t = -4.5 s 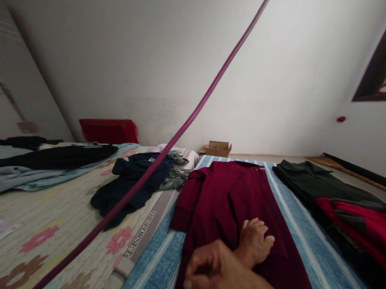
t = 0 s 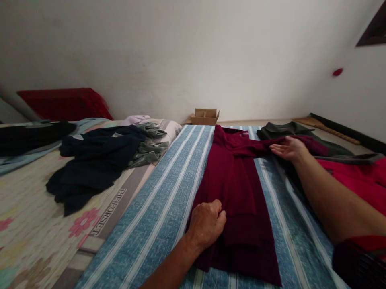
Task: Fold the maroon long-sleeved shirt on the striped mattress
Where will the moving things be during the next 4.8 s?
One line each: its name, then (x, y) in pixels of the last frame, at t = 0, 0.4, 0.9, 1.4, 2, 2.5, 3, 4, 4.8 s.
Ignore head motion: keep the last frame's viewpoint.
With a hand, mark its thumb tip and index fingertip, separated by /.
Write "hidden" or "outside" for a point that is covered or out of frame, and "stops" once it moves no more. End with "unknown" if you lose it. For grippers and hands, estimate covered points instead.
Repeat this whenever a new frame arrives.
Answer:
maroon long-sleeved shirt: (234, 186) (231, 183) (231, 183) (233, 182) (231, 181) (234, 178) (231, 177) (232, 181) (233, 183)
left hand: (222, 211)/(220, 216) (220, 212)/(218, 218) (220, 208)/(217, 215) (231, 216)/(227, 219) (226, 217)/(221, 198) (225, 213)/(221, 197) (228, 215)/(224, 201) (225, 226)/(224, 208) outside/(240, 254)
right hand: (287, 139)/(279, 141) (233, 156)/(236, 162) (231, 151)/(233, 156) (234, 147)/(241, 148) (233, 154)/(236, 157) (233, 211)/(227, 204) (232, 199)/(231, 189) (235, 191)/(235, 180) (230, 219)/(228, 209)

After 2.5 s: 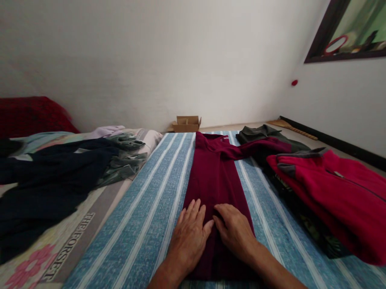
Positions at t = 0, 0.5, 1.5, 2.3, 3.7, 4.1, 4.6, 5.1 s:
left hand: (209, 223)/(205, 207) (212, 224)/(208, 210) (210, 237)/(208, 217) outside/(226, 263) (204, 253)/(215, 238) (213, 205)/(203, 193) (215, 209)/(204, 197) (218, 191)/(211, 178)
right hand: (217, 219)/(211, 212) (215, 206)/(215, 196) (218, 198)/(218, 186) (215, 227)/(213, 218) (242, 194)/(240, 197) (219, 172)/(222, 173) (217, 177)/(220, 177) (218, 173)/(220, 173)

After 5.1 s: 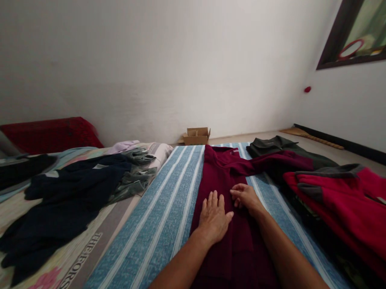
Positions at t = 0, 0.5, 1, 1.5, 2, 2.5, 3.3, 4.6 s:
maroon long-sleeved shirt: (226, 201) (229, 201) (225, 210) stops
left hand: (230, 213)/(222, 196) (227, 210)/(216, 197) (241, 243)/(228, 223) (248, 282)/(234, 248) (242, 276)/(234, 250) (239, 275)/(234, 249) (240, 279)/(235, 253) (235, 276)/(233, 252)
right hand: (230, 190)/(232, 191) (246, 189)/(247, 191) (252, 223)/(249, 222) (264, 225)/(260, 225) (260, 224)/(257, 226) (261, 222)/(257, 224) (262, 223)/(258, 226) (261, 224)/(259, 225)

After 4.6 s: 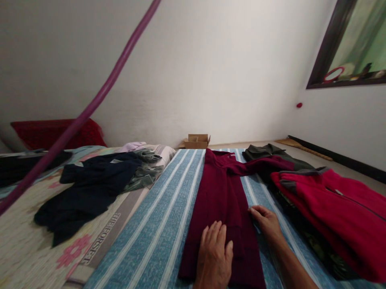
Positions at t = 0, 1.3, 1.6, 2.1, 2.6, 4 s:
left hand: (227, 243)/(227, 226) (212, 230)/(221, 219) (224, 239)/(227, 230) (229, 257)/(229, 228) (220, 243)/(225, 225) (217, 231)/(220, 220)

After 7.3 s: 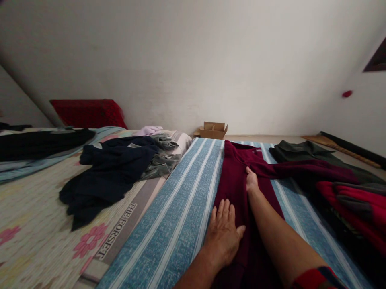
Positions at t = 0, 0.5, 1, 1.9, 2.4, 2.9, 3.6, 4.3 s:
maroon long-sleeved shirt: (244, 201) (246, 195) (244, 183) (243, 182) stops
left hand: (243, 225)/(235, 205) (237, 187)/(234, 187) (239, 182)/(231, 174) unknown
right hand: (243, 165)/(235, 164) (244, 161)/(237, 161) (246, 163)/(251, 169) (249, 150)/(252, 150) (232, 148)/(231, 148) (223, 153)/(224, 149) (221, 152)/(223, 149) (218, 155)/(221, 153)

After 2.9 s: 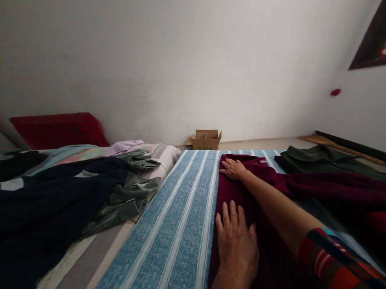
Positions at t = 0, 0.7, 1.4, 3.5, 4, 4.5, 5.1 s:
maroon long-sleeved shirt: (256, 221) (256, 221) (256, 221) (252, 239) (245, 228) (262, 247) hidden
left hand: (251, 224)/(241, 207) (253, 224)/(240, 207) (248, 223)/(238, 206) outside unknown
right hand: (220, 170)/(221, 163) (218, 169)/(220, 164) (214, 175)/(217, 170) (376, 181)/outside (364, 170)/(368, 172) (358, 162)/(355, 161) (354, 205)/(339, 195)

